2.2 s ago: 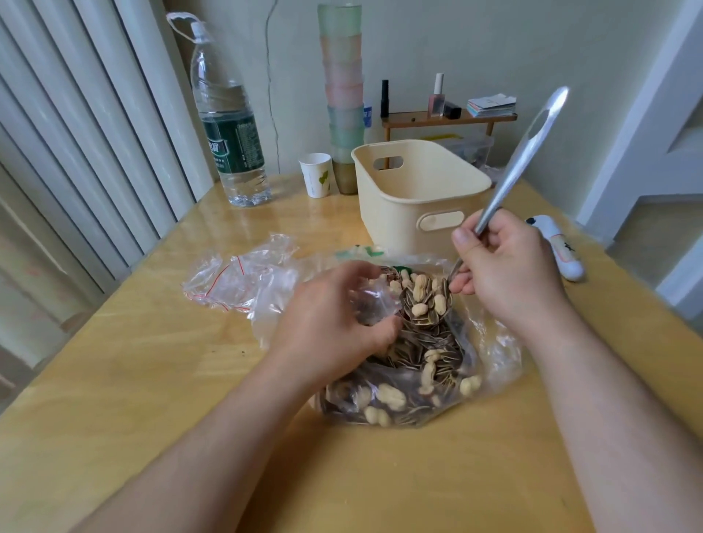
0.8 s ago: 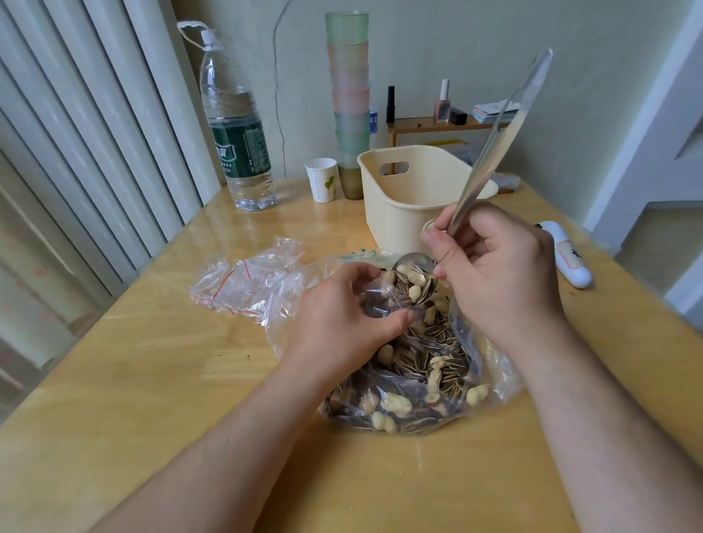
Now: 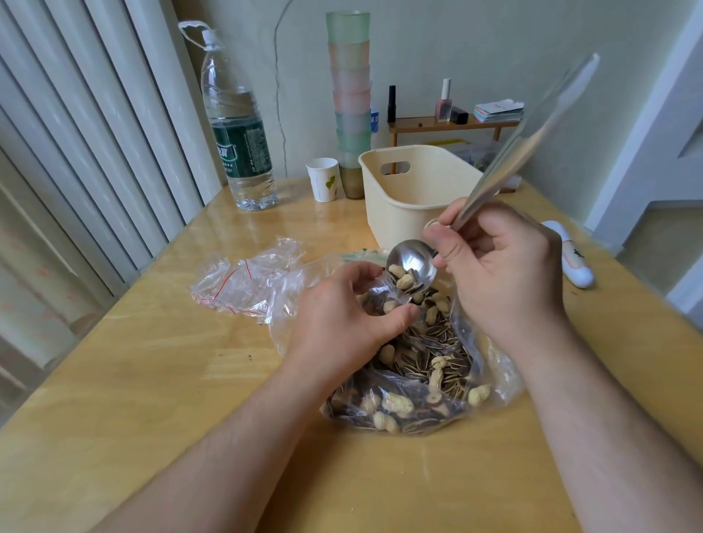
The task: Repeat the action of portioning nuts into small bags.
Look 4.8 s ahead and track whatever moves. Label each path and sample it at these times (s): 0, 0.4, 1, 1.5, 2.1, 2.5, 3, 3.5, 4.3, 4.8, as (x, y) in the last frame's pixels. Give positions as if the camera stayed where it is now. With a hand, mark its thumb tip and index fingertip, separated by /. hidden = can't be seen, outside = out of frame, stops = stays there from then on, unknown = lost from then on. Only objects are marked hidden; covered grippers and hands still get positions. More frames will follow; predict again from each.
long-handled metal ladle: (477, 200) (458, 204) (486, 189) (444, 241) (426, 256) (419, 252) (493, 191) (478, 160) (516, 183) (451, 244)
small clear zip bag with red seal: (381, 303) (384, 301) (384, 303) (344, 287) (348, 288) (343, 282) (365, 285) (382, 298) (372, 295) (345, 286)
left hand: (415, 308)/(379, 267) (415, 304)/(381, 267) (415, 303)/(379, 264) (370, 252)/(334, 242) (366, 261)/(346, 248) (362, 247)/(346, 252) (389, 277)/(361, 246) (414, 298)/(381, 247) (396, 279)/(362, 247) (357, 253)/(334, 236)
right hand: (437, 222)/(442, 226) (427, 228)/(433, 233) (448, 209)/(450, 215) (425, 252)/(427, 259) (400, 278)/(412, 281) (386, 274)/(399, 276) (464, 201)/(460, 211) (444, 188)/(448, 198) (462, 191)/(462, 199) (417, 260)/(430, 271)

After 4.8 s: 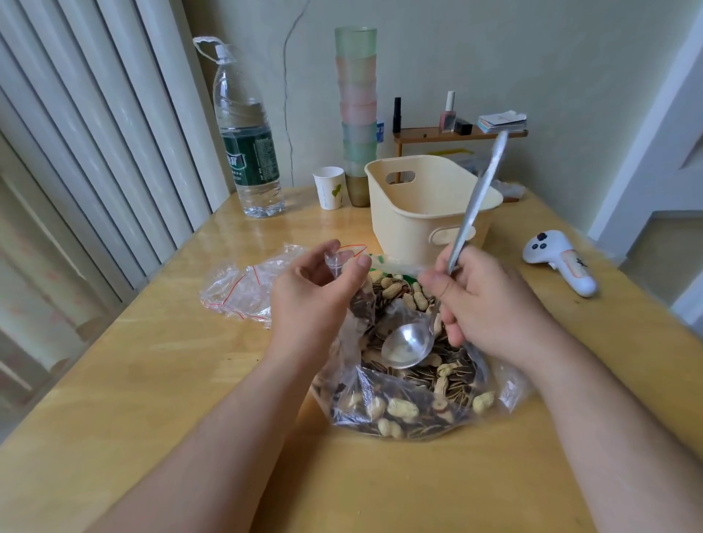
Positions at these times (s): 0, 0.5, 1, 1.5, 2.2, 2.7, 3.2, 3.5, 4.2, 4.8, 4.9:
long-handled metal ladle: (456, 253) (439, 261) (482, 237) (472, 177) (453, 225) (446, 247) (455, 163) (505, 175) (444, 273) (423, 317) (423, 317)
small clear zip bag with red seal: (351, 292) (352, 291) (349, 286) (379, 299) (357, 291) (354, 289) (374, 296) (367, 294) (379, 310) (378, 305) (371, 296)
left hand: (363, 260)/(341, 243) (367, 259)/(339, 239) (360, 257)/(330, 235) (400, 292)/(365, 245) (376, 264)/(340, 241) (371, 261)/(336, 241) (396, 285)/(363, 243) (391, 278)/(353, 239) (380, 286)/(389, 273) (374, 290)/(375, 297) (368, 277)/(365, 287)
right hand: (422, 268)/(436, 278) (404, 270)/(420, 280) (442, 243)/(446, 253) (429, 199)/(433, 214) (430, 240)/(439, 270) (420, 250)/(421, 278) (417, 182)/(416, 203) (454, 184)/(448, 207) (429, 277)/(434, 282) (419, 287)/(420, 299) (416, 286)/(403, 261)

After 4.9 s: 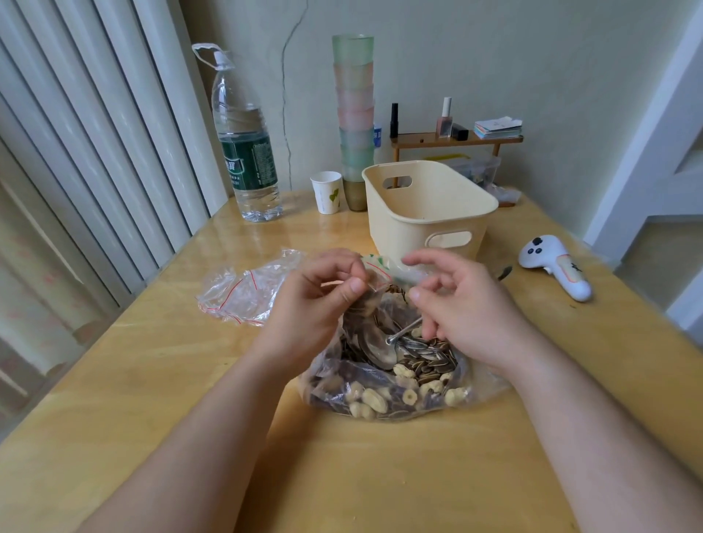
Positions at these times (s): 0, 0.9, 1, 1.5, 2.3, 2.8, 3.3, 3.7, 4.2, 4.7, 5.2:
small clear zip bag with red seal: (368, 301) (373, 325) (376, 325) (376, 323) (377, 334) (384, 333) (380, 319) (366, 310) (374, 295) (377, 303) (383, 300)
left hand: (365, 282)/(362, 291) (381, 299)/(367, 260) (390, 295)/(365, 259) (362, 302)/(364, 263) (383, 297)/(356, 285) (391, 314)/(375, 274) (373, 286)/(358, 279) (357, 275)/(357, 278) (363, 276)/(364, 278) (356, 268)/(360, 275) (363, 277)/(362, 275)
right hand: (413, 291)/(399, 266) (385, 308)/(394, 308) (387, 306)/(394, 310) (397, 305)/(402, 307) (386, 308)/(390, 314) (382, 288)/(383, 289) (400, 264)/(402, 266) (378, 298)/(380, 279) (400, 273)/(395, 270) stops

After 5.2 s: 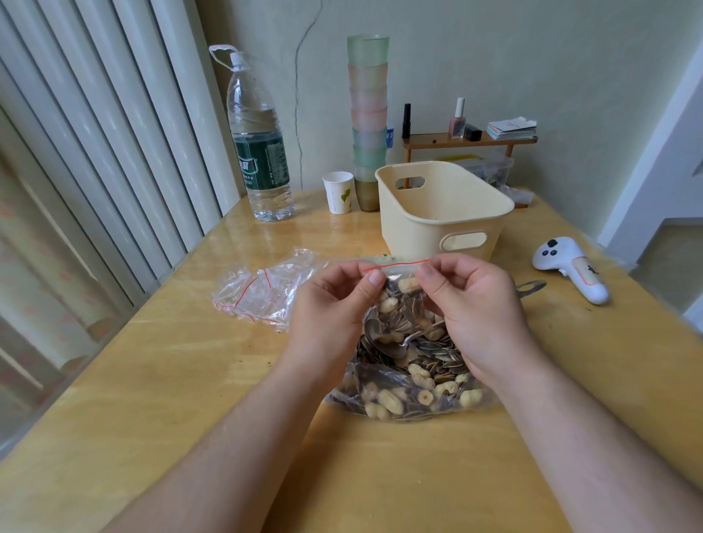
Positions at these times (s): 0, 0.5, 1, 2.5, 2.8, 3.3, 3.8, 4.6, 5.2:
left hand: (379, 277)/(378, 275) (376, 278)/(374, 283) (376, 278)/(377, 281) (384, 277)/(388, 289) (388, 283)/(390, 294) (393, 285)/(396, 293) (392, 288)/(398, 291) (388, 284)/(393, 287) (388, 279)/(389, 285)
right hand: (418, 269)/(416, 270) (417, 273)/(417, 273) (410, 276)/(410, 276) (402, 289)/(406, 279) (399, 292)/(399, 283) (401, 289)/(401, 290) (395, 287)/(397, 286) (397, 288)/(399, 285) (406, 284)/(410, 282)

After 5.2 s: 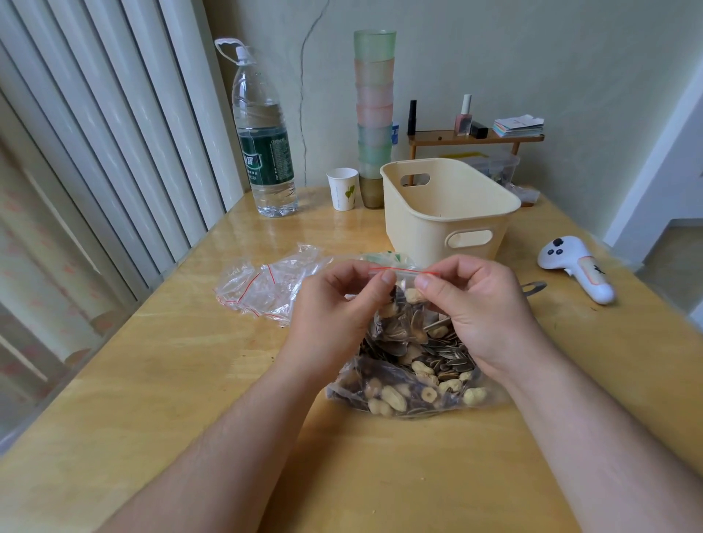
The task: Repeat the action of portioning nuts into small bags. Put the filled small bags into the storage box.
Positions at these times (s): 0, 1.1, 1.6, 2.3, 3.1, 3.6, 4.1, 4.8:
small clear zip bag with red seal: (402, 304) (393, 300) (384, 300) (415, 277) hidden hidden hidden hidden
small clear zip bag with red seal: hidden hidden hidden hidden hidden hidden (287, 277) (388, 250)
left hand: (393, 275)/(394, 282) (374, 269)/(373, 274) (369, 265)/(376, 275) (408, 231)/(414, 244) (362, 229)/(377, 226) (284, 302)/(298, 289) (298, 287)/(299, 270) (384, 280)/(386, 238)
right hand: (411, 281)/(415, 279) (419, 280)/(423, 278) (405, 277)/(406, 277) (419, 233)/(408, 236) (457, 181)/(446, 176) (381, 302)/(373, 301) (389, 300)/(383, 301) (393, 279)/(397, 269)

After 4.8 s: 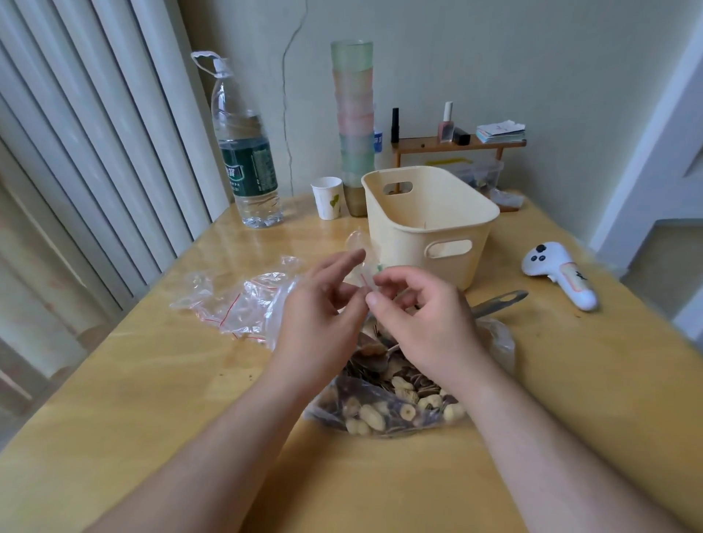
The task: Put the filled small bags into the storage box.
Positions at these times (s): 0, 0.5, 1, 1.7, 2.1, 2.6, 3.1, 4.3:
long-handled metal ladle: (480, 310) (480, 310) (480, 310) (480, 310) (480, 310) (480, 310) (480, 310) (424, 333)
small clear zip bag with red seal: (364, 264) (367, 298) (372, 305) (386, 321) (384, 310) (373, 321) (374, 320) (360, 316)
left hand: (361, 294)/(362, 251) (362, 302)/(364, 279) (361, 302)/(353, 291) (408, 354)/(390, 277) (406, 357)/(384, 274) (409, 346)/(384, 286) (411, 356)/(391, 277) (394, 330)/(364, 298)
right hand: (370, 294)/(373, 283) (386, 298)/(374, 286) (393, 297)/(381, 288) (384, 300)/(370, 301) (401, 297)/(389, 283) (384, 304)/(382, 273) (386, 302)/(385, 272) (424, 321)/(463, 349)

